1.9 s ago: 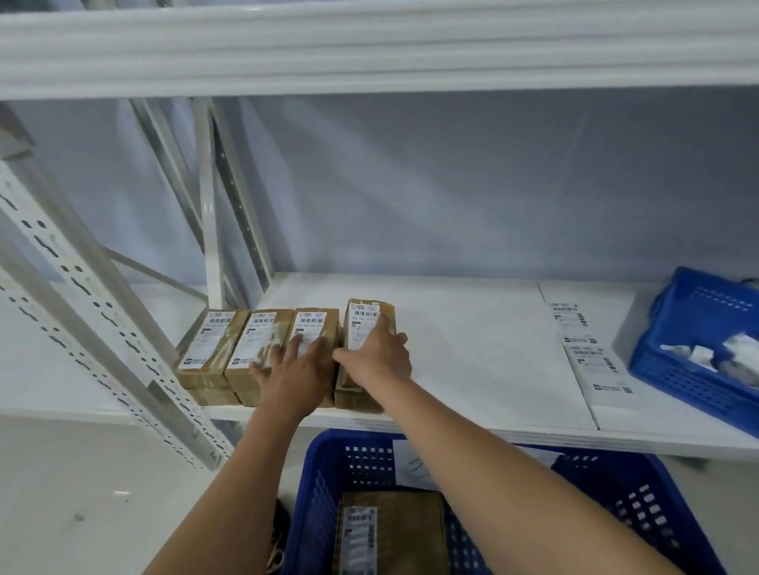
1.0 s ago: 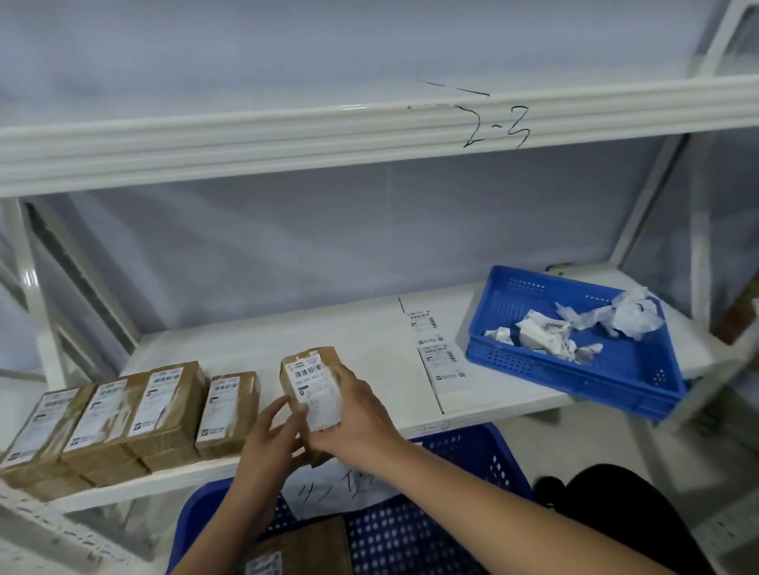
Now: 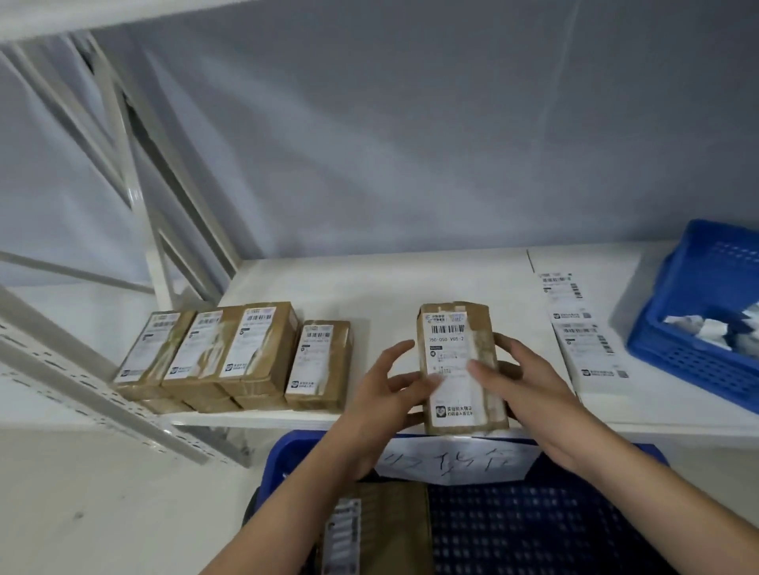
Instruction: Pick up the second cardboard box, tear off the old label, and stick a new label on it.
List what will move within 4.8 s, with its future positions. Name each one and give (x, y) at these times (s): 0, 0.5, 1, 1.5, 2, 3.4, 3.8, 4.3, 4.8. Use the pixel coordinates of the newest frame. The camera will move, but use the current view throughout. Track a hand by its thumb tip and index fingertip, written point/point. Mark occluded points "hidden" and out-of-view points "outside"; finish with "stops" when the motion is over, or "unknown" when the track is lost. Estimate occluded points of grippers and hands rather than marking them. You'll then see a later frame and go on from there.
small taped cardboard box: (460, 368) (464, 382) (459, 387) (463, 404) (451, 405) (453, 417) (456, 421) (452, 423) (449, 423)
old white shipping label: (452, 369) (456, 383) (450, 390) (455, 402) (446, 403) (448, 413) (452, 420) stops
left hand: (441, 376)/(420, 341) (451, 386)/(441, 369) (416, 357)/(399, 335) (455, 420)/(444, 351) (444, 389)/(439, 356) (449, 400)/(442, 368) (454, 406)/(444, 374) (449, 399)/(439, 376) (444, 392)/(439, 376)
right hand: (465, 364)/(472, 333) (468, 362)/(470, 342) (467, 378)/(470, 352) (466, 370)/(473, 326) (476, 373)/(466, 328) (479, 369)/(476, 361) (483, 369)/(483, 370) (484, 376)/(482, 375) (480, 375)/(481, 377)

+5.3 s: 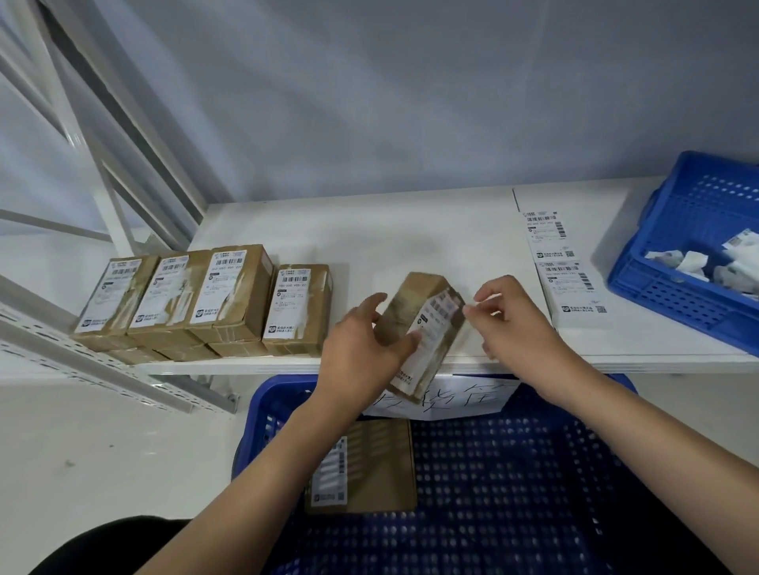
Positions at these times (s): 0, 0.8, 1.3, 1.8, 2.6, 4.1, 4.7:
small taped cardboard box: (419, 337) (447, 314) (434, 319) (438, 325) (442, 324) (445, 319) (471, 329)
old white shipping label: (428, 338) (459, 319) (445, 318) (440, 318) (445, 320) (443, 317) (459, 325)
left hand: (422, 328)/(387, 285) (402, 303)/(412, 309) (404, 317)/(395, 321) (419, 319)/(395, 318) (418, 321)/(392, 307) (411, 315)/(395, 303) (432, 370)/(442, 336)
right hand: (464, 303)/(471, 299) (460, 359)/(460, 271) (431, 337)/(436, 298) (435, 331)/(432, 335) (453, 318)/(446, 325) (453, 310)/(447, 314) (470, 319)/(456, 322)

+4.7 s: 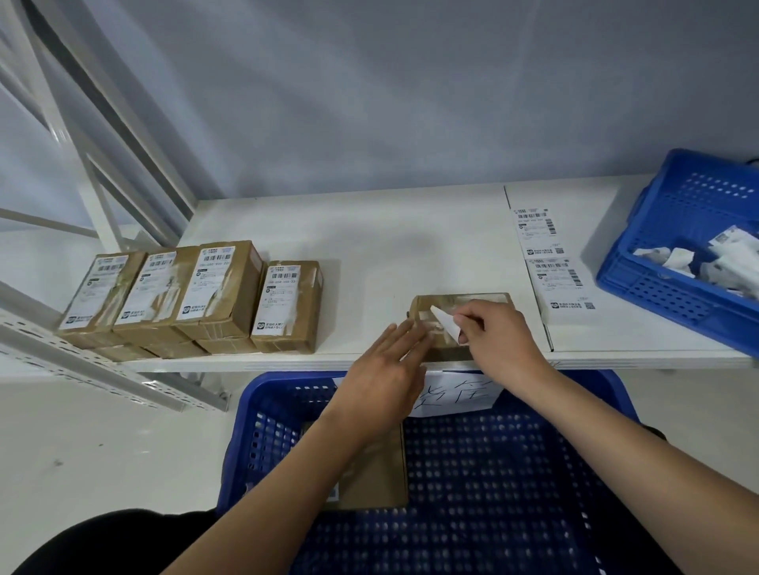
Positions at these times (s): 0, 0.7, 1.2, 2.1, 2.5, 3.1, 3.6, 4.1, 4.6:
small taped cardboard box: (460, 325) (437, 331) (427, 329) (434, 320) (432, 320) (438, 319) (436, 328) (436, 325) (436, 316)
old white shipping label: (448, 321) (437, 326) (436, 320) (449, 311) (443, 315) (449, 315) (446, 323) (435, 312) (447, 296)
left hand: (421, 367)/(431, 332) (428, 363)/(413, 296) (435, 363)/(412, 303) (433, 358)/(405, 298) (430, 364)/(417, 295) (432, 364)/(417, 300) (428, 373)/(416, 304) (437, 359)/(414, 303) (437, 352)/(438, 304)
right hand: (458, 315)/(445, 318) (447, 314)/(435, 321) (425, 325)/(423, 324) (451, 303)/(450, 303) (445, 309)/(442, 319) (457, 306)/(450, 312) (452, 313)/(446, 317) (430, 326)/(434, 322) (450, 305)/(455, 324)

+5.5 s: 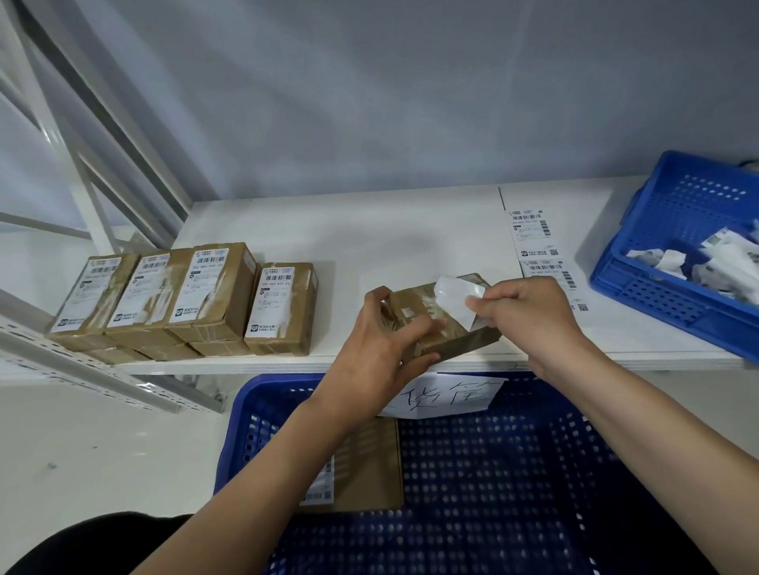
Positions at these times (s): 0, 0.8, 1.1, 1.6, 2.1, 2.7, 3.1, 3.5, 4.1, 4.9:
small taped cardboard box: (439, 318) (436, 317) (419, 312) (439, 344) (429, 324) (412, 335) (414, 342) (413, 341) (373, 308) (393, 323)
old white shipping label: (459, 300) (472, 295) (449, 300) (469, 365) (433, 352) (422, 362) (420, 369) (416, 367) (403, 327) (476, 314)
left hand: (433, 356)/(437, 322) (430, 352)/(429, 320) (396, 353)/(397, 306) (405, 361)/(422, 307) (404, 312)/(383, 295) (403, 317)/(381, 320) (404, 324)/(389, 329) (398, 320)/(391, 334) (351, 288)/(337, 304) (373, 310)/(368, 319)
right hand: (464, 301)/(469, 307) (484, 297)/(490, 307) (461, 311)/(460, 309) (439, 316)/(440, 285) (437, 302)/(438, 303) (424, 343)/(410, 326) (419, 341)/(417, 340) (418, 339)/(418, 343) (432, 329)/(433, 332) (496, 297)/(483, 288)

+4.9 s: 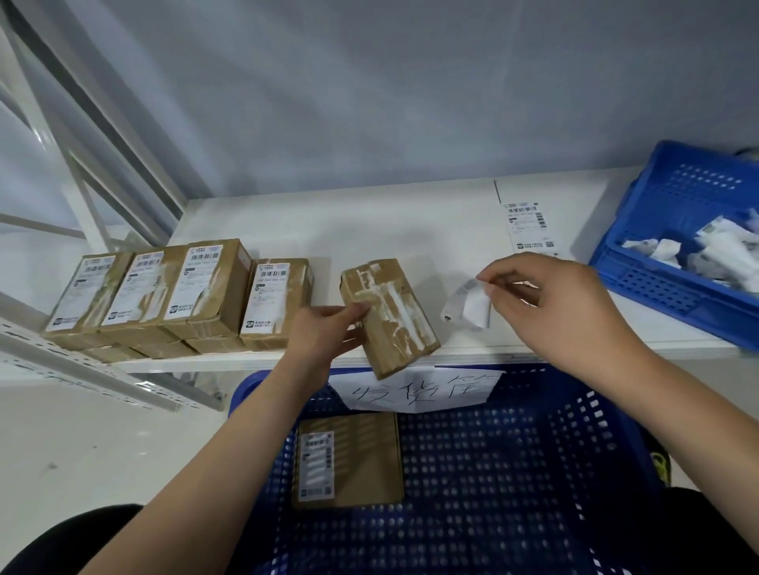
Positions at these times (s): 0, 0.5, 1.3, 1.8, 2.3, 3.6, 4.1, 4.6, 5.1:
small taped cardboard box: (388, 317) (388, 327) (457, 289) (567, 271) (578, 282) (437, 283) (429, 289) (432, 306) (431, 314)
old white shipping label: (468, 305) (458, 289) (555, 223) outside outside outside stops
left hand: (367, 304)/(363, 313) (369, 314)/(356, 312) (441, 308)/(421, 277) (550, 287)/(520, 258) (563, 296)/(538, 269) (424, 308)/(403, 274) (413, 299)/(402, 282) (405, 312)/(406, 304) (417, 333)/(404, 313)
right hand: (490, 288)/(476, 279) (479, 296)/(482, 294) (584, 225)/(586, 210) outside outside (521, 268)/(520, 267) (440, 283)/(452, 280) (442, 296)/(447, 301) (449, 294)/(450, 314)

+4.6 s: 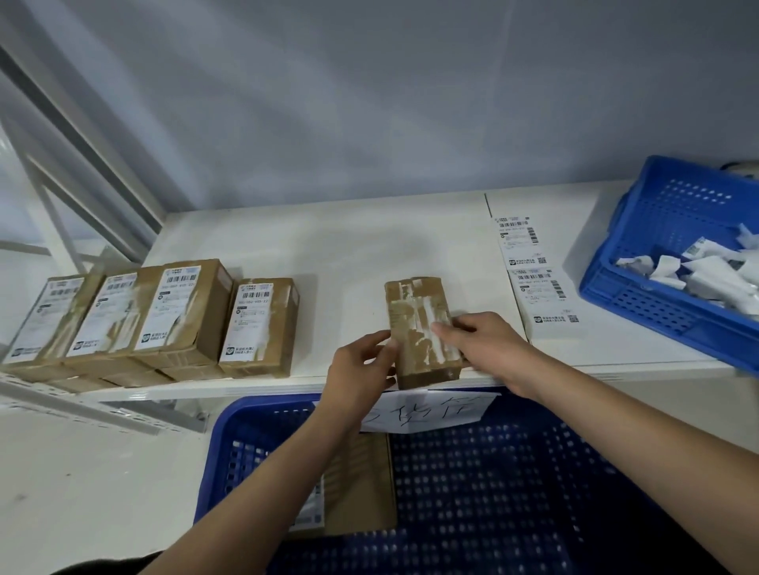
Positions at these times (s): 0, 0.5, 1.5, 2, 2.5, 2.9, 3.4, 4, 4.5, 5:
strip of new shipping labels: (536, 276) (536, 276) (536, 276) (531, 282) (522, 281) (516, 275) (533, 275) (539, 288) stops
left hand: (395, 338)/(395, 327) (407, 358)/(394, 336) (403, 352)/(393, 334) (400, 342)/(390, 327) (386, 338)/(387, 322) (441, 334)/(451, 317) (519, 318)/(507, 310) (529, 324)/(529, 311) (541, 310)/(542, 303) (534, 315)/(539, 310)
right hand: (433, 320)/(438, 323) (440, 317)/(441, 337) (535, 299)/(565, 282) (514, 328)/(561, 311) (519, 303)/(523, 297) (514, 308)/(515, 291) (543, 293)/(547, 291) (534, 303)/(530, 289) (531, 299)/(527, 291) (537, 301)/(531, 300)

